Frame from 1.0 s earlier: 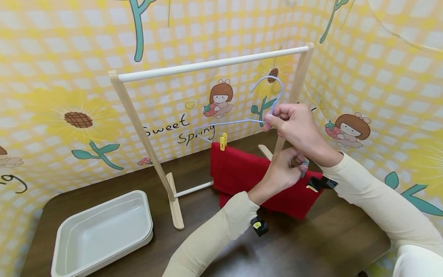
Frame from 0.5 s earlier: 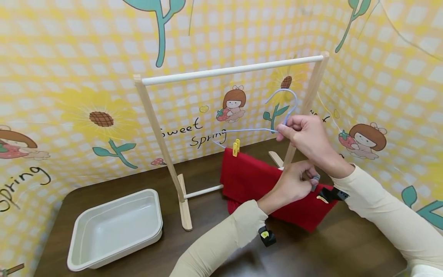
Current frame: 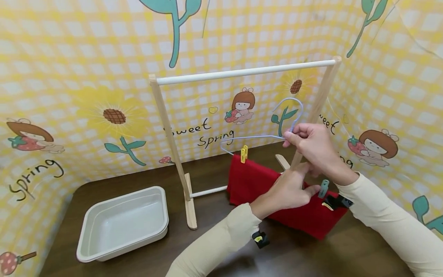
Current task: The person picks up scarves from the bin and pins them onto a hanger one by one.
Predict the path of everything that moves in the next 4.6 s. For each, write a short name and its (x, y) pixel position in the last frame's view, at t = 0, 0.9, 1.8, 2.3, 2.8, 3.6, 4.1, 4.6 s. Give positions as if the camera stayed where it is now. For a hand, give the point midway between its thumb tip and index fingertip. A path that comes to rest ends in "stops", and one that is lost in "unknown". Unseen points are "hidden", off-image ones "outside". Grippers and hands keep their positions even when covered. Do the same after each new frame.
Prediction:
light purple wire hanger: (284, 139) (288, 140) (282, 139) (283, 135) (282, 127) (288, 118) (289, 115) (292, 114)
red fringed scarf: (282, 197) (288, 198) (284, 198) (284, 196) (284, 192) (286, 186) (287, 184) (288, 183)
yellow clothespin: (244, 154) (248, 152) (244, 153) (245, 149) (244, 142) (247, 134) (248, 132) (250, 131)
teal clothespin: (324, 189) (326, 189) (322, 188) (323, 186) (322, 180) (326, 173) (328, 171) (331, 170)
left hand: (309, 180) (253, 178) (204, 187) (189, 192) (181, 192) (179, 191) (178, 188) (167, 179)
right hand: (276, 138) (281, 139) (276, 138) (278, 135) (277, 128) (281, 118) (283, 114) (285, 114)

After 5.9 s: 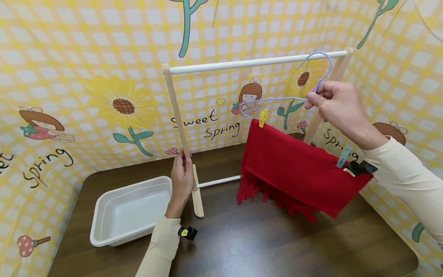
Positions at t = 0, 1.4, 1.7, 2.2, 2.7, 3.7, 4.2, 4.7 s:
light purple wire hanger: (305, 101) (303, 97) (303, 95) (301, 93) (301, 91) (302, 87) (303, 84) (304, 82)
red fringed scarf: (298, 170) (297, 167) (296, 167) (295, 166) (294, 164) (295, 163) stops
yellow clothespin: (263, 118) (262, 114) (262, 113) (261, 112) (260, 110) (262, 106) (264, 104) (266, 102)
teal clothespin: (343, 157) (340, 153) (339, 152) (337, 149) (336, 147) (337, 142) (337, 139) (338, 138)
right hand: (300, 100) (297, 96) (297, 94) (295, 92) (295, 90) (295, 86) (296, 82) (298, 81)

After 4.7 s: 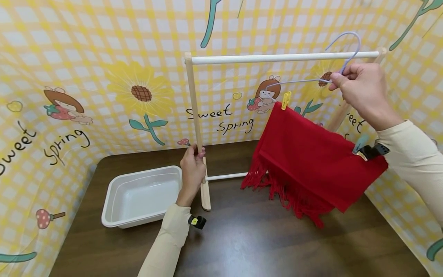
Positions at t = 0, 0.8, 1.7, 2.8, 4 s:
light purple wire hanger: (330, 82) (330, 80) (329, 82) (326, 92) (324, 95)
teal clothespin: (361, 144) (358, 141) (355, 143) (350, 150) (347, 153)
right hand: (322, 80) (323, 77) (322, 79) (318, 89) (316, 95)

